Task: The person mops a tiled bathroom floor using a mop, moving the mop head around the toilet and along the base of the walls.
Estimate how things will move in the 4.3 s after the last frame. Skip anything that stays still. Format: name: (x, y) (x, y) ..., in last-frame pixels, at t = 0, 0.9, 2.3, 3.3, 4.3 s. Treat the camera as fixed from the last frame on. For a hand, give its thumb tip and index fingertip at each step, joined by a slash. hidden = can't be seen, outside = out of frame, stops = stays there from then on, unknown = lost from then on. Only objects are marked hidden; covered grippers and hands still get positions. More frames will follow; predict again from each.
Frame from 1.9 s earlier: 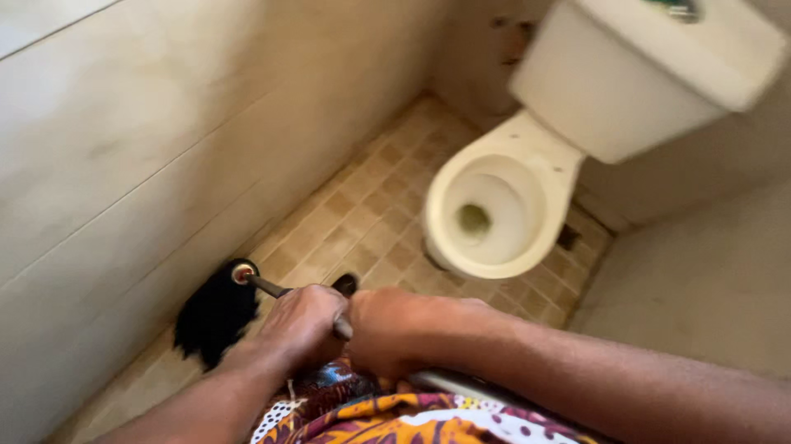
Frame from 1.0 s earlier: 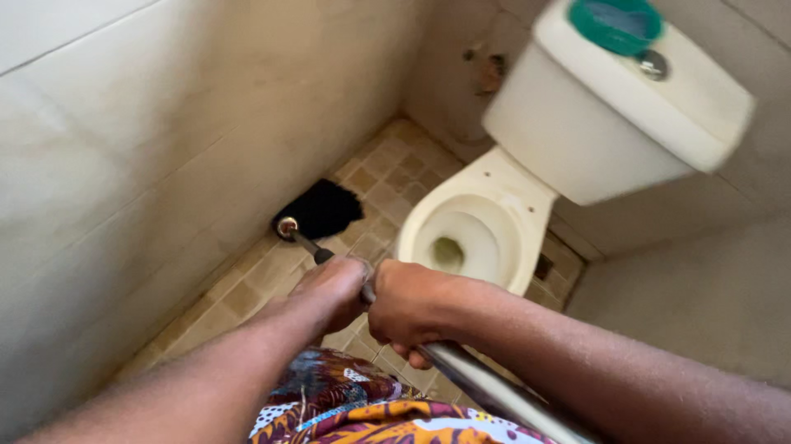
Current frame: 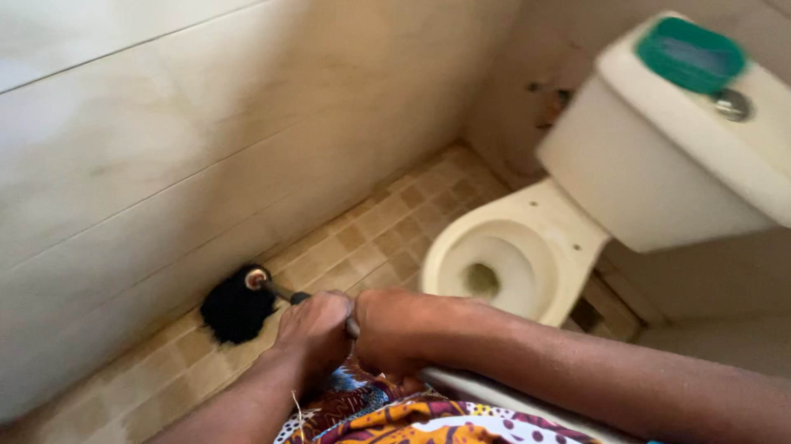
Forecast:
black string mop with metal handle: (295, 297) (453, 191) (242, 394) outside outside
left hand: (343, 328)/(347, 330) (483, 235)/(483, 240) (283, 437)/(289, 431) outside outside
right hand: (372, 362)/(373, 366) (528, 247)/(517, 257) outside outside outside

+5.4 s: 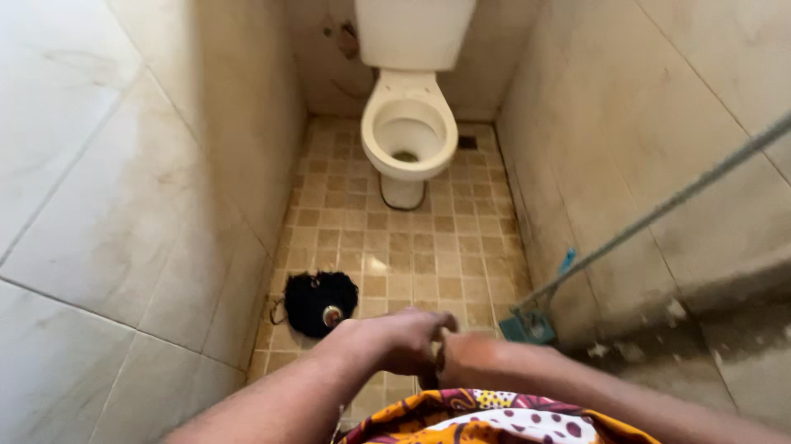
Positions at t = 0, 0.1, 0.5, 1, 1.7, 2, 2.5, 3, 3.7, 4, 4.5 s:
black string mop with metal handle: (346, 324) (336, 321) (319, 321) (317, 324) (320, 321) (329, 324) (357, 333) (357, 360) (381, 321) (460, 287) (533, 265)
left hand: (426, 377)/(446, 328) (430, 368)/(451, 337) (419, 383)/(419, 355) (421, 383)/(425, 353) (416, 377)/(416, 350) (417, 380)/(419, 345) (419, 397)/(424, 366) (407, 415)/(414, 388) (425, 350)/(423, 342) (488, 330)/(490, 319) (559, 311)/(560, 308)
right hand: (453, 384)/(461, 384) (451, 380)/(456, 381) (427, 364)/(430, 365) (423, 363)/(425, 363) (426, 367)/(428, 360) (430, 366)/(431, 355) (433, 407)/(440, 389) (434, 428)/(432, 414) (437, 371)/(440, 376) (503, 334)/(502, 337) (558, 309)/(558, 311)

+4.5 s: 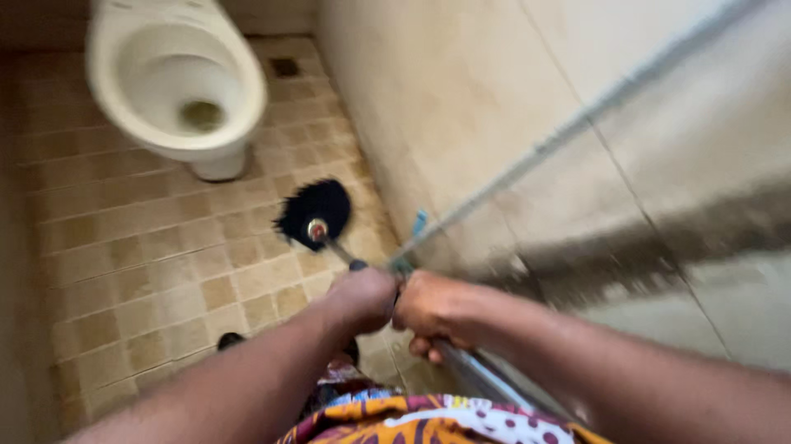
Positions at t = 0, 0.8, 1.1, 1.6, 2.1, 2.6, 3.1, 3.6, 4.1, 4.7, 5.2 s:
black string mop with metal handle: (356, 265) (149, 302) (278, 239) (213, 260) (129, 265) (313, 190) (264, 191) (361, 135) (305, 89) (365, 92) (376, 109)
left hand: (393, 311)/(397, 301) (217, 317)/(227, 306) (327, 273)/(331, 267) (265, 287)/(276, 287) (195, 278)/(204, 271) (357, 224)/(363, 225) (313, 232)/(315, 226) (390, 178)/(387, 182) (334, 127)/(336, 131) (383, 145)/(382, 147) (393, 161)/(396, 164)
right hand: (387, 319)/(388, 320) (220, 339)/(228, 339) (325, 299)/(329, 294) (263, 305)/(277, 306) (194, 296)/(201, 295) (369, 234)/(379, 240) (329, 226)/(329, 235) (401, 178)/(402, 183) (336, 126)/(337, 136) (387, 123)/(385, 127) (396, 149)/(390, 153)

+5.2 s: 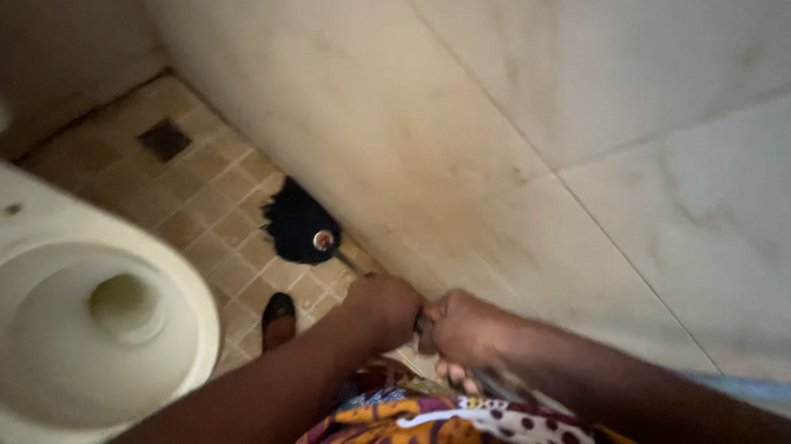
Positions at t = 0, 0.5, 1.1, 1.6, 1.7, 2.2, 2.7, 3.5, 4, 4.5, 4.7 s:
black string mop with metal handle: (363, 275) (255, 273) (276, 283) (359, 347) (373, 371) outside outside outside outside outside outside
left hand: (413, 335)/(413, 325) (317, 303)/(317, 299) (329, 317)/(325, 296) (400, 397)/(395, 359) (410, 417)/(409, 375) outside outside outside outside outside outside
right hand: (421, 346)/(414, 349) (319, 328)/(326, 328) (328, 337)/(334, 340) (412, 414)/(421, 414) (425, 442)/(428, 440) outside outside outside outside outside outside

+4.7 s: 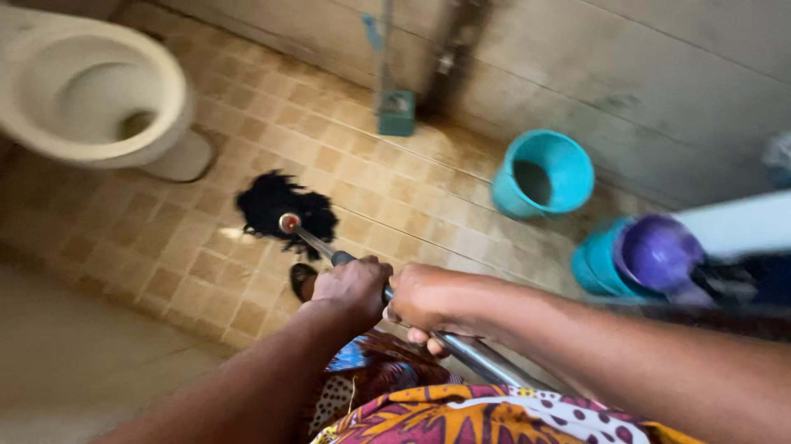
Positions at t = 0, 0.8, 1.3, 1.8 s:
black string mop with metal handle: (341, 258) (489, 235) (301, 244) (378, 245)
left hand: (382, 296)/(384, 284) (517, 285)/(522, 278) (343, 274)/(351, 265) (412, 289)/(414, 273)
right hand: (388, 313)/(391, 317) (528, 293)/(530, 294) (345, 287)/(353, 295) (419, 304)/(424, 300)

